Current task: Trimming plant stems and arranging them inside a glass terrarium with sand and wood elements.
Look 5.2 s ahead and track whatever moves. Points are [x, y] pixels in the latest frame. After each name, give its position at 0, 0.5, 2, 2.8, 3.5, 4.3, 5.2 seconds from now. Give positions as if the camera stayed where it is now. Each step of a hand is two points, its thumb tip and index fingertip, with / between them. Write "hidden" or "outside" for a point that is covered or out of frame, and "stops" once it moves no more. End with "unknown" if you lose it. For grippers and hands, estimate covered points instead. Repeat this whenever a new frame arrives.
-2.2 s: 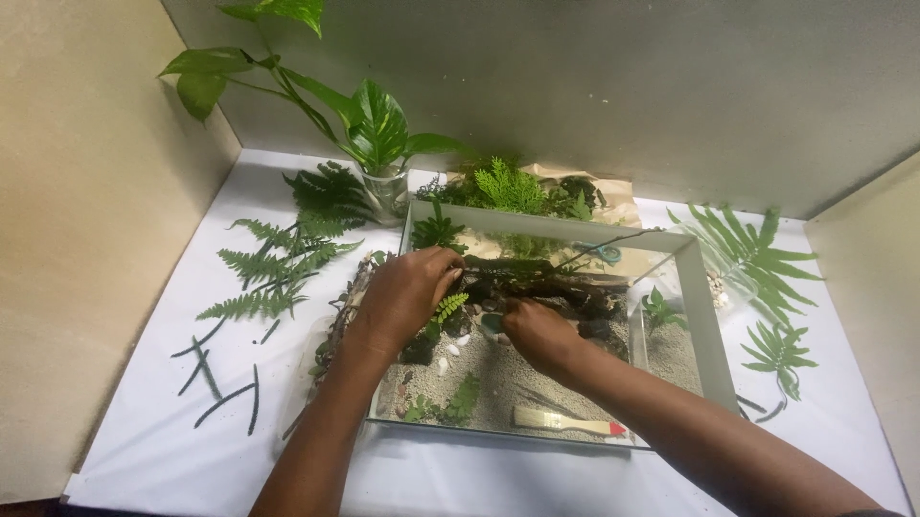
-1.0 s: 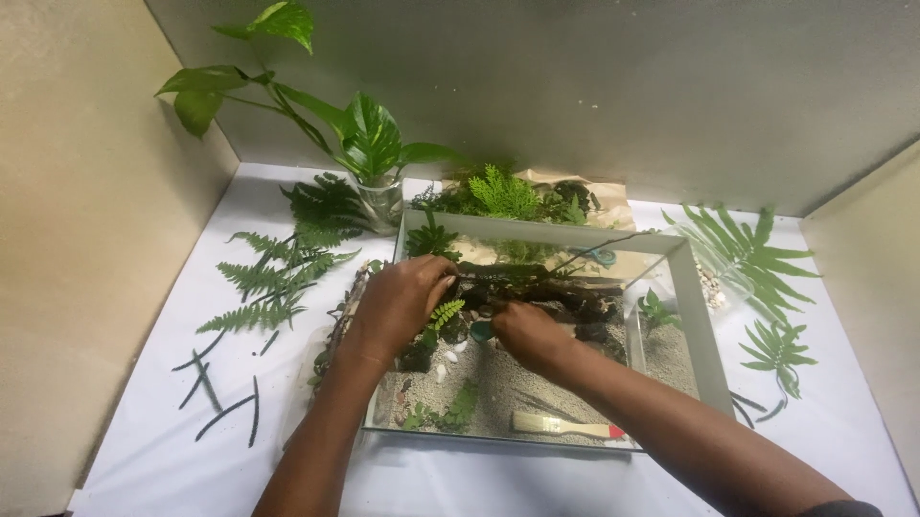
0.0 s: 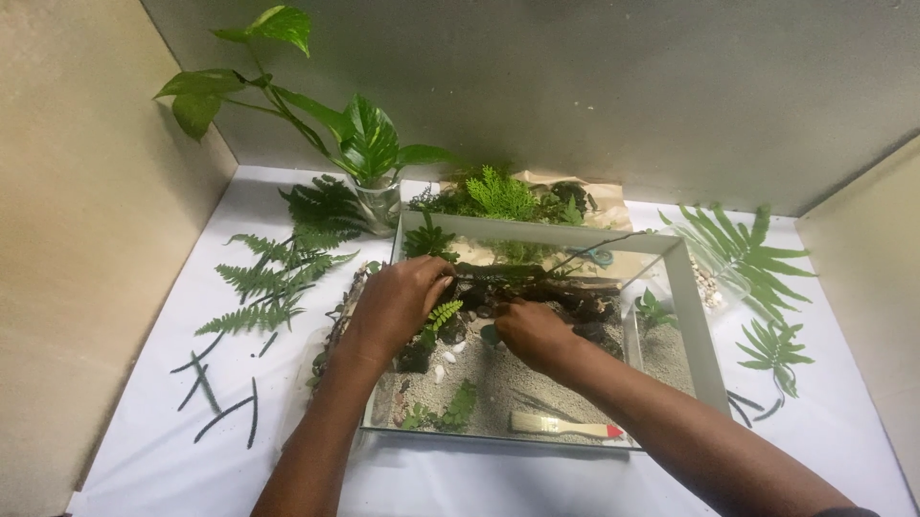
teal plastic spoon: [492, 335] [489, 331] [489, 334] [481, 348] [475, 354] [768, 296] [644, 358]
left hand: [441, 281]/[447, 272] [441, 284]/[448, 274] [443, 290]/[446, 280] [442, 294]/[444, 283] [442, 294]/[445, 286] [442, 303]/[450, 283] [440, 303]/[449, 278]
right hand: [515, 335]/[509, 344] [510, 331]/[502, 340] [513, 332]/[511, 338] [499, 345]/[503, 355] [505, 350]/[506, 358] [776, 329]/[776, 311] [705, 392]/[697, 389]

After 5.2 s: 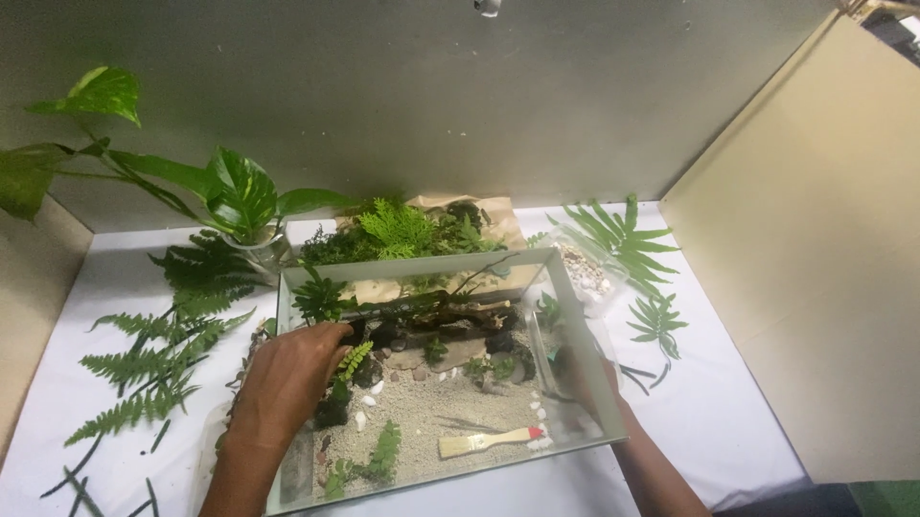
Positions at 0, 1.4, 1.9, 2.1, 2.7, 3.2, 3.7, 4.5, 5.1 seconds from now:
teal plastic spoon: [555, 355] [623, 348] [428, 386] [428, 389] [426, 398] [425, 405] [470, 413] [465, 387] [535, 353]
right hand: [607, 374]/[602, 373] [626, 385]/[626, 368] [441, 398]/[435, 395] [424, 406]/[419, 405] [406, 409]/[402, 411] [440, 412]/[440, 408] [485, 413]/[484, 407] [482, 392]/[479, 394] [554, 375]/[543, 365]

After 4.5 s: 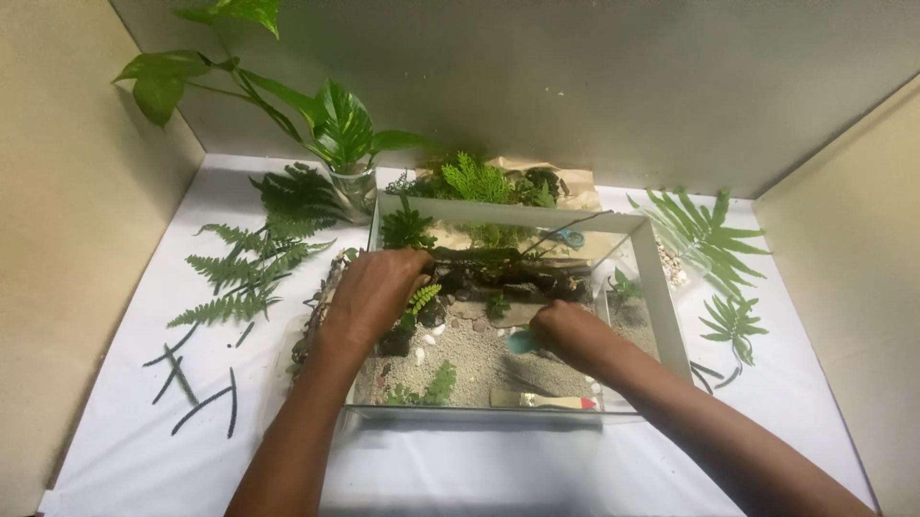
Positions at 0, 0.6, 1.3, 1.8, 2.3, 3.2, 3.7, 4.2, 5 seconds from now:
teal plastic spoon: [526, 340] [612, 310] [634, 337] [628, 361] [644, 355] [683, 341] [715, 321] [722, 322] [648, 301]
right hand: [542, 348]/[539, 350] [630, 335]/[619, 324] [653, 341]/[651, 351] [633, 364]/[632, 362] [615, 340]/[617, 332] [683, 355]/[686, 351] [709, 338]/[714, 341] [716, 340]/[721, 344] [651, 321]/[653, 319]

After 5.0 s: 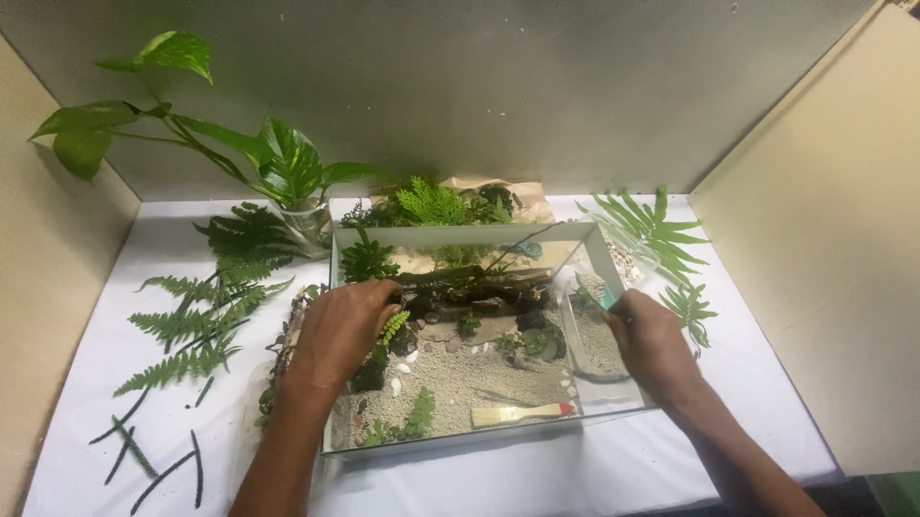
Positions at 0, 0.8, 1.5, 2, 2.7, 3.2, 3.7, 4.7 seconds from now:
teal plastic spoon: [607, 299] [564, 304] [557, 312] [545, 308] [532, 302] [530, 302] [615, 296] [582, 337]
right hand: [612, 317]/[614, 314] [571, 314]/[577, 316] [562, 320]/[570, 319] [556, 318]/[560, 316] [548, 307]/[548, 302] [549, 315]/[547, 306] [628, 314]/[625, 300] [618, 343]/[619, 342]

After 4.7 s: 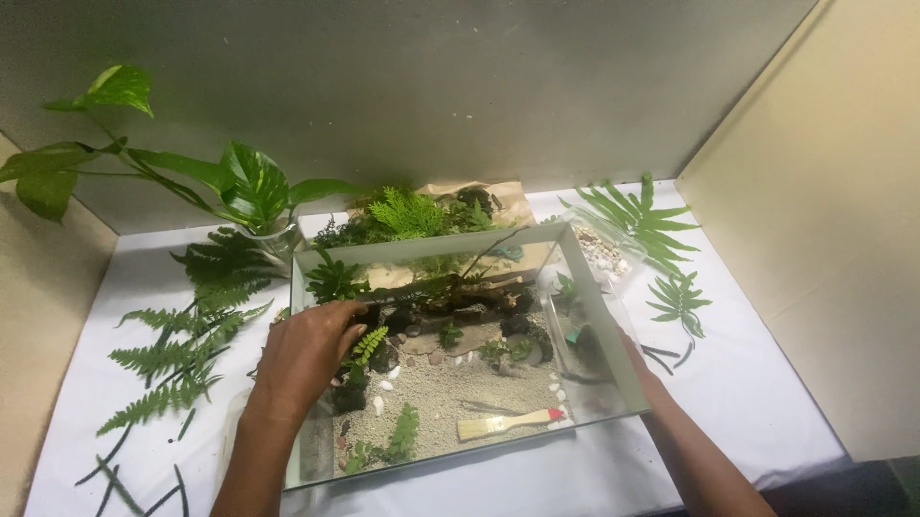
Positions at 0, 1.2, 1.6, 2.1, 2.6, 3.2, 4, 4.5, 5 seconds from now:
teal plastic spoon: [574, 336] [613, 266] [562, 259] [536, 297] [522, 305] [520, 306] [529, 310] [548, 312] [549, 297]
right hand: [610, 340]/[611, 339] [623, 285]/[621, 275] [567, 284]/[567, 283] [550, 321]/[549, 308] [548, 317]/[549, 315] [535, 311]/[538, 310] [550, 323]/[545, 314] [555, 316]/[561, 317] [556, 306]/[562, 308]

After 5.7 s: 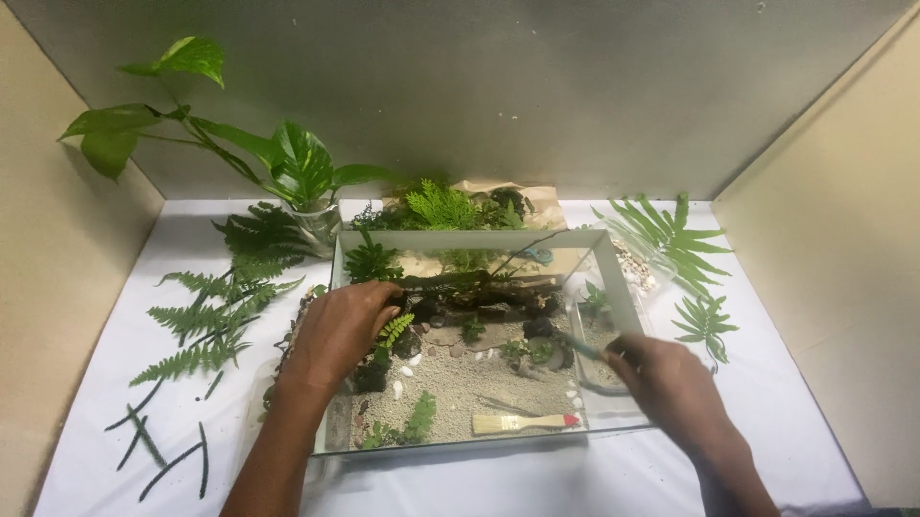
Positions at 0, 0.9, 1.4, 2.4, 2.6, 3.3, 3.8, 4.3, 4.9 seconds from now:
teal plastic spoon: [589, 350] [569, 378] [672, 321] [610, 345] [593, 351] [593, 351] hidden hidden hidden
wooden paintbrush with red tip: [525, 422] [525, 422] [525, 422] [525, 422] [525, 422] [521, 428] [521, 326] [526, 332] [522, 335]
right hand: [610, 359]/[613, 366] [584, 384]/[588, 382] [681, 337]/[688, 330] [558, 408]/[554, 405] [548, 425]/[555, 420] [554, 418]/[564, 413] [559, 349]/[550, 341] [550, 348]/[546, 352] [547, 341]/[543, 348]

